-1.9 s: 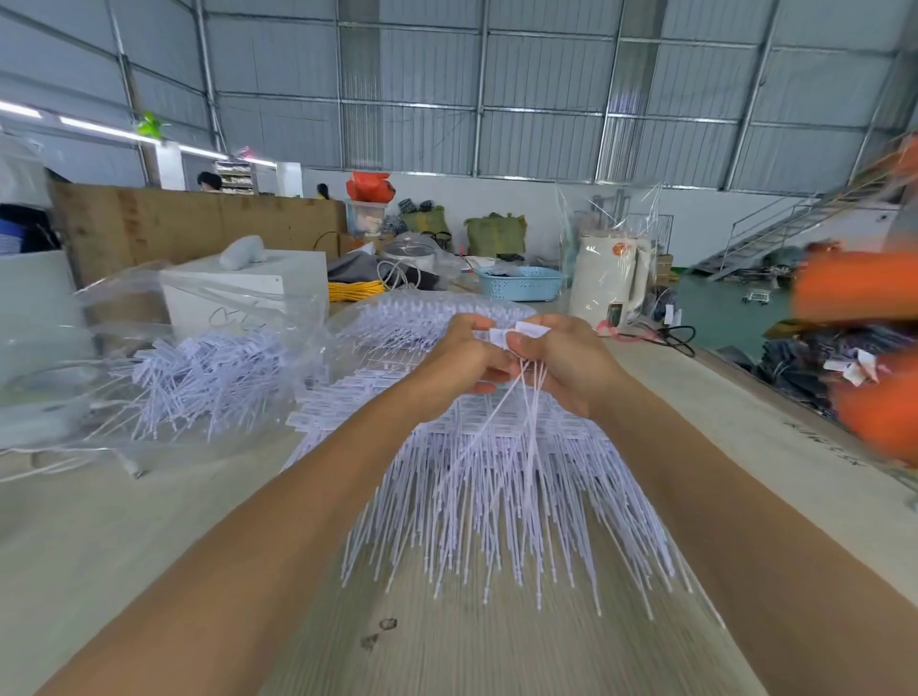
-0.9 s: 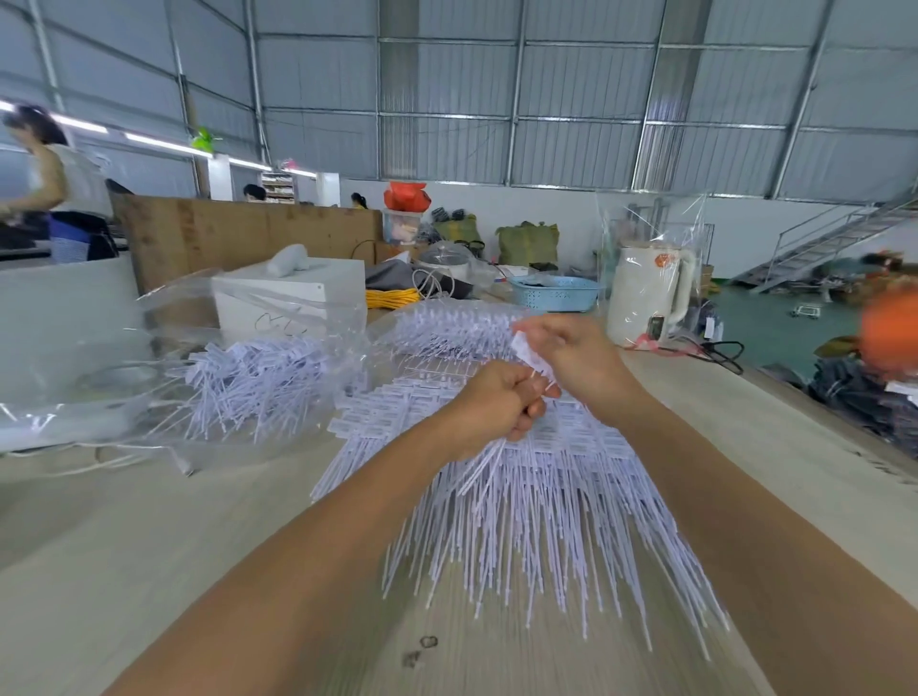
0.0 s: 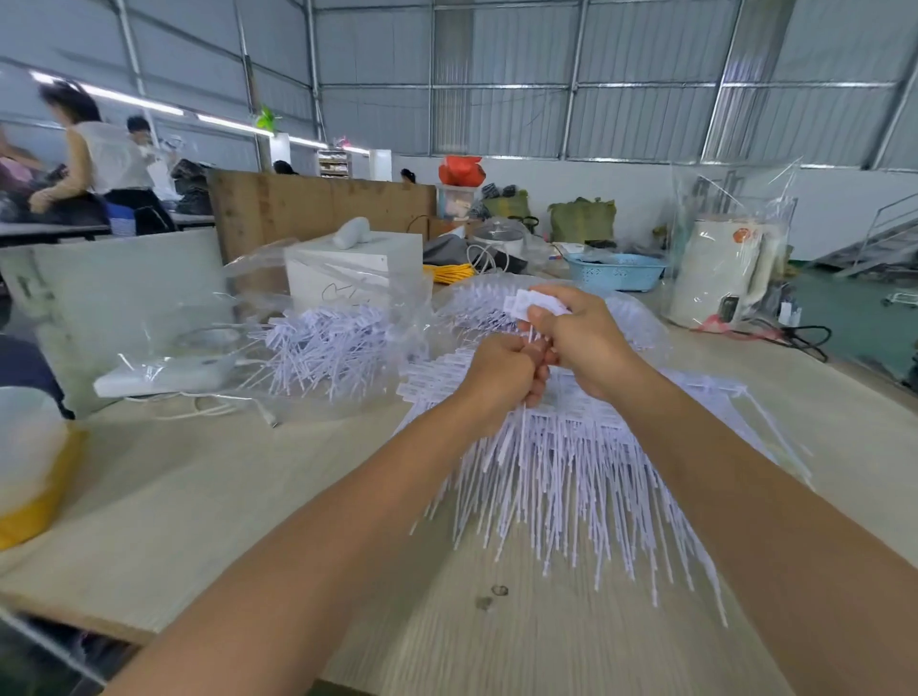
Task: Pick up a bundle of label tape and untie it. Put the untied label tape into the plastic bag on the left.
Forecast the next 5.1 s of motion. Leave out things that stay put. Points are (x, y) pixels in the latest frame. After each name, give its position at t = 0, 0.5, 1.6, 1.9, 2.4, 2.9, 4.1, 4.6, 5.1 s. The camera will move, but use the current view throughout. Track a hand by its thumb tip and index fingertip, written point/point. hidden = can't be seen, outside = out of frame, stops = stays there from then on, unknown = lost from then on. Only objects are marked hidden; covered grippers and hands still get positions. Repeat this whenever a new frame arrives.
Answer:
bunch of white string tags: (534, 313) (394, 333) hidden hidden hidden hidden hidden hidden hidden
strip of white string tags: hidden hidden hidden hidden (627, 373) (621, 351) (626, 377) (620, 392) (668, 389)
left hand: (540, 341)/(550, 365) (388, 355)/(402, 384) (354, 295)/(346, 281) (559, 359)/(572, 363) (567, 372)/(555, 364) (592, 347)/(600, 324) (623, 394)/(624, 384) (610, 427)/(621, 399) (679, 375)/(650, 393)
right hand: (531, 306)/(526, 287) (385, 322)/(388, 322) (407, 376)/(394, 376) (593, 388)/(578, 389) (653, 416)/(638, 415) (692, 368)/(689, 356) (703, 404)/(707, 340) (693, 404)/(690, 399) (679, 396)/(681, 399)

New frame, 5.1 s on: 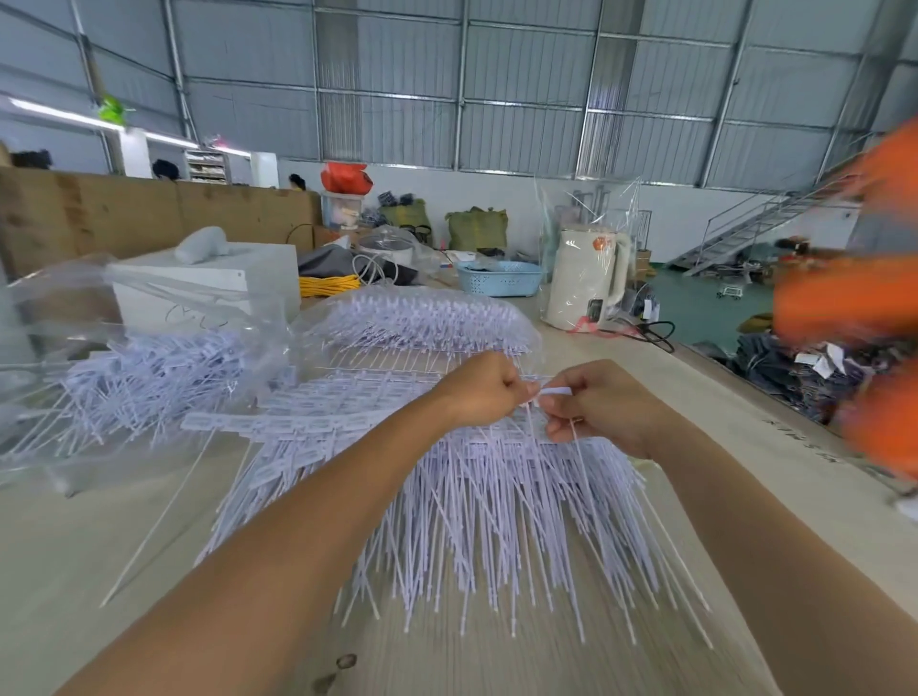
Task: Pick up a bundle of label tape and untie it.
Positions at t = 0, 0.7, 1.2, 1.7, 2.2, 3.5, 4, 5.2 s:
strip of white string tags: (528, 399) (516, 409) (497, 399) (498, 390) (485, 403) (460, 400) (473, 391) (547, 372)
left hand: (538, 383)/(509, 405) (500, 426)/(531, 391) (514, 419)/(494, 388) (492, 382)/(485, 402) (470, 414)/(481, 402) (451, 414)/(449, 412) (474, 417)/(468, 393) (450, 388)/(425, 410)
right hand: (540, 404)/(541, 407) (568, 379)/(573, 376) (510, 400)/(503, 390) (512, 385)/(503, 385) (524, 354)/(527, 359) (536, 361)/(538, 361) (458, 395)/(457, 393) (541, 368)/(541, 368)

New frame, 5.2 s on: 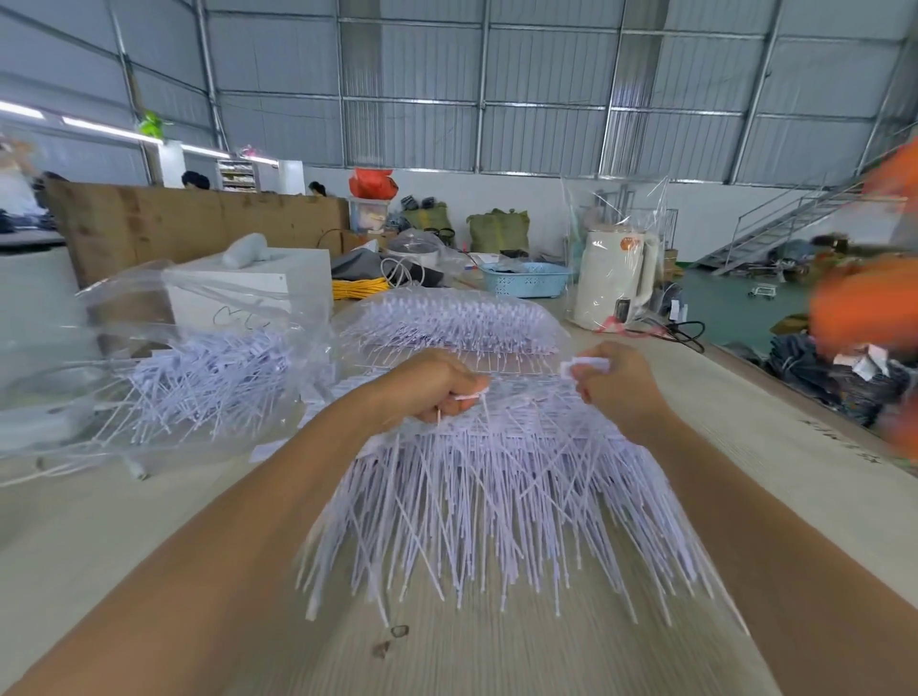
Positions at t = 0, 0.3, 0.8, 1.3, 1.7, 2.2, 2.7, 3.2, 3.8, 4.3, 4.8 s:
strip of white string tags: (581, 369) (516, 371) (500, 368) (507, 367) (565, 352) (501, 365) (505, 361) (508, 370) (595, 307) (550, 302) (482, 320)
left hand: (487, 383)/(466, 403) (474, 408)/(493, 402) (492, 389)/(477, 360) (485, 366)/(468, 403) (465, 384)/(453, 409) (475, 408)/(497, 398) (480, 392)/(468, 396) (482, 388)/(469, 397) (463, 393)/(455, 418) (533, 308)/(548, 348) (480, 359)/(497, 385)
right hand: (574, 365)/(573, 365) (514, 362)/(515, 362) (497, 369)/(499, 367) (496, 378)/(500, 369) (551, 354)/(552, 351) (493, 368)/(492, 361) (495, 366)/(496, 360) (504, 389)/(500, 378) (589, 310)/(592, 298) (537, 300)/(539, 288) (491, 298)/(483, 309)

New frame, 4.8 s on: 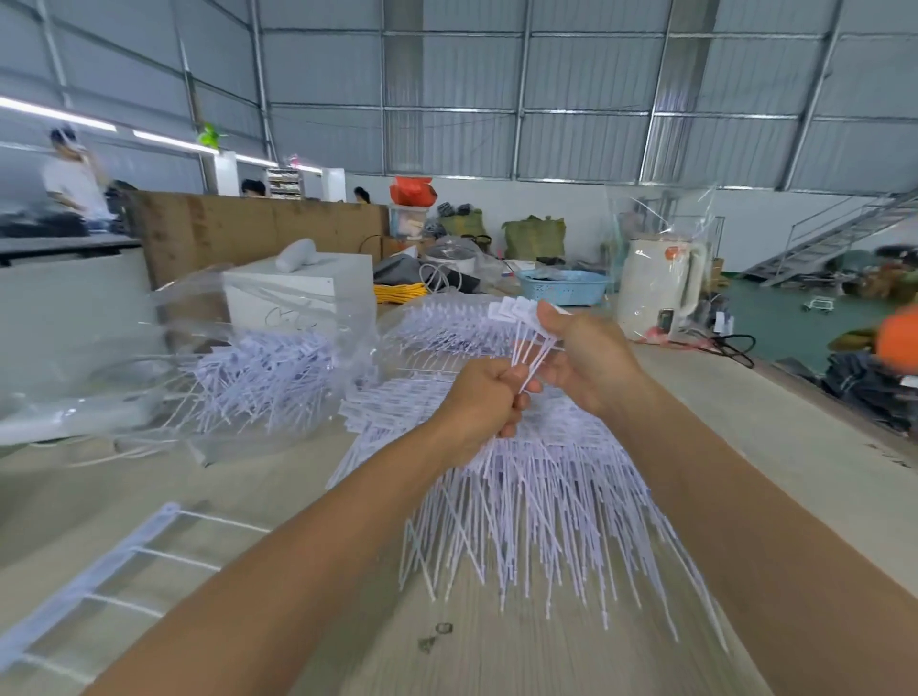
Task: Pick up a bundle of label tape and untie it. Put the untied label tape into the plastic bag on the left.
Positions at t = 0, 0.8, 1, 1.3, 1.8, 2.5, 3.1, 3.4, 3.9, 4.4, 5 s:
strip of white string tags: (525, 327) (197, 370) (186, 351) hidden hidden hidden hidden hidden hidden hidden hidden
short strip of white string tags: (100, 588) (100, 588) (100, 588) (100, 588) (100, 588) (220, 483) (551, 399) (574, 397) (577, 393) (575, 398) (578, 391)
left hand: (521, 365)/(538, 392) (196, 376)/(196, 400) (178, 370)/(193, 383) (216, 367)/(207, 364) (239, 366)/(205, 371) (265, 394)/(223, 391) (571, 405)/(551, 387) (584, 404)/(572, 398) (579, 391)/(570, 405) (551, 416)/(569, 408) (565, 390)/(550, 411)
right hand: (533, 306)/(525, 317) (253, 367)/(278, 346) (238, 415)/(233, 403) (260, 468)/(248, 474) (257, 471)/(246, 474) (270, 469)/(269, 439) (582, 392)/(580, 382) (583, 396)/(579, 401) (614, 397)/(611, 397) (570, 379)/(570, 382) (575, 389)/(569, 385)

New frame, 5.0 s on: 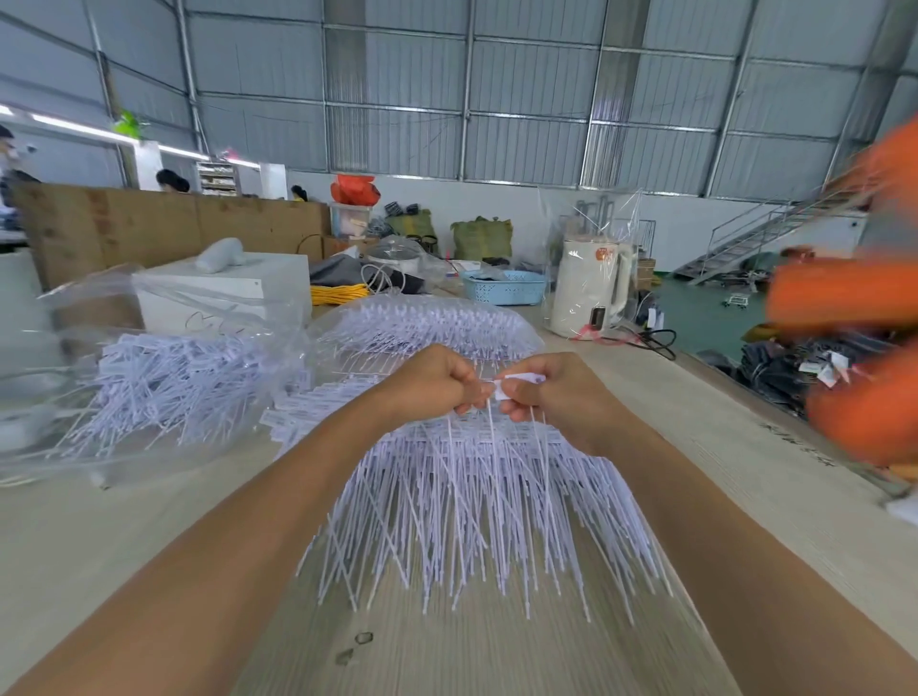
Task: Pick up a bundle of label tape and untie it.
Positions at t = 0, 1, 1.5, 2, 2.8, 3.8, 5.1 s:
short strip of white string tags: (502, 389) (458, 408) (455, 398) (470, 404) (471, 379) (417, 376) (100, 360)
left hand: (494, 388)/(480, 410) (441, 424)/(467, 423) (447, 405)/(445, 408) (465, 387)/(457, 409) (467, 365)/(452, 387) (431, 402)/(438, 426) (99, 387)/(101, 379)
right hand: (503, 386)/(498, 383) (511, 338)/(510, 340) (467, 388)/(470, 389) (477, 388)/(474, 390) (462, 364)/(457, 373) (427, 349)/(427, 373) (173, 442)/(157, 439)

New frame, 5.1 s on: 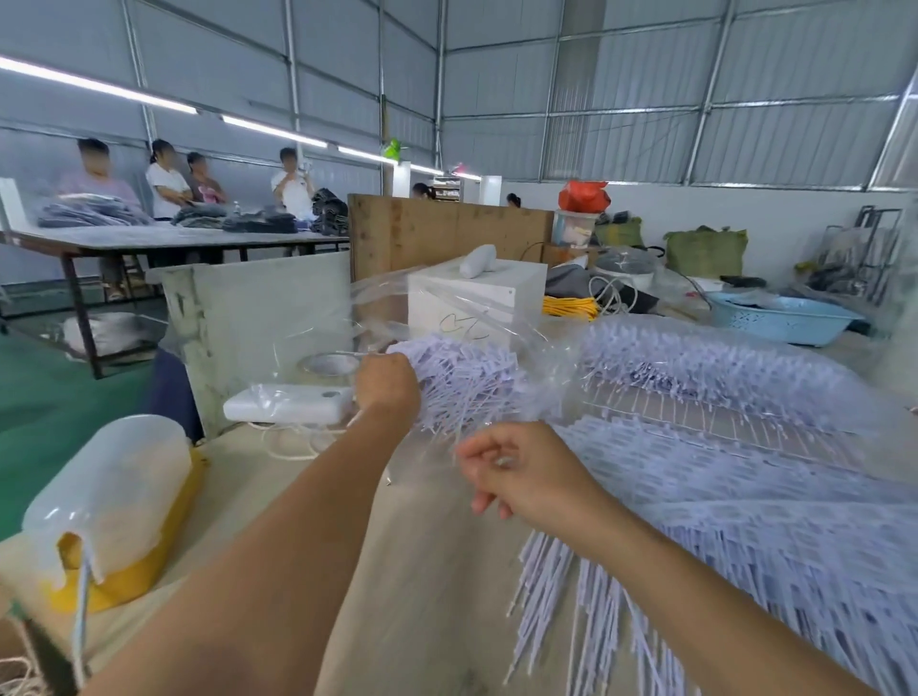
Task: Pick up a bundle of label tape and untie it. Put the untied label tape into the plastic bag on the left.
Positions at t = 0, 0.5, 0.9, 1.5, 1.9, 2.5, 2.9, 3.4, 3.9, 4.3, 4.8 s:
strip of white string tags: hidden hidden hidden (867, 462) (785, 562) (864, 489) (824, 568) outside outside outside outside
left hand: (391, 380)/(390, 372) (526, 334)/(489, 313) (825, 512)/(763, 506) (861, 468)/(823, 474) (785, 571)/(757, 570) (847, 471)/(828, 496) (796, 541)/(759, 541) outside outside outside outside
right hand: (465, 464)/(453, 459) (649, 488)/(640, 484) outside outside outside outside outside outside outside outside outside

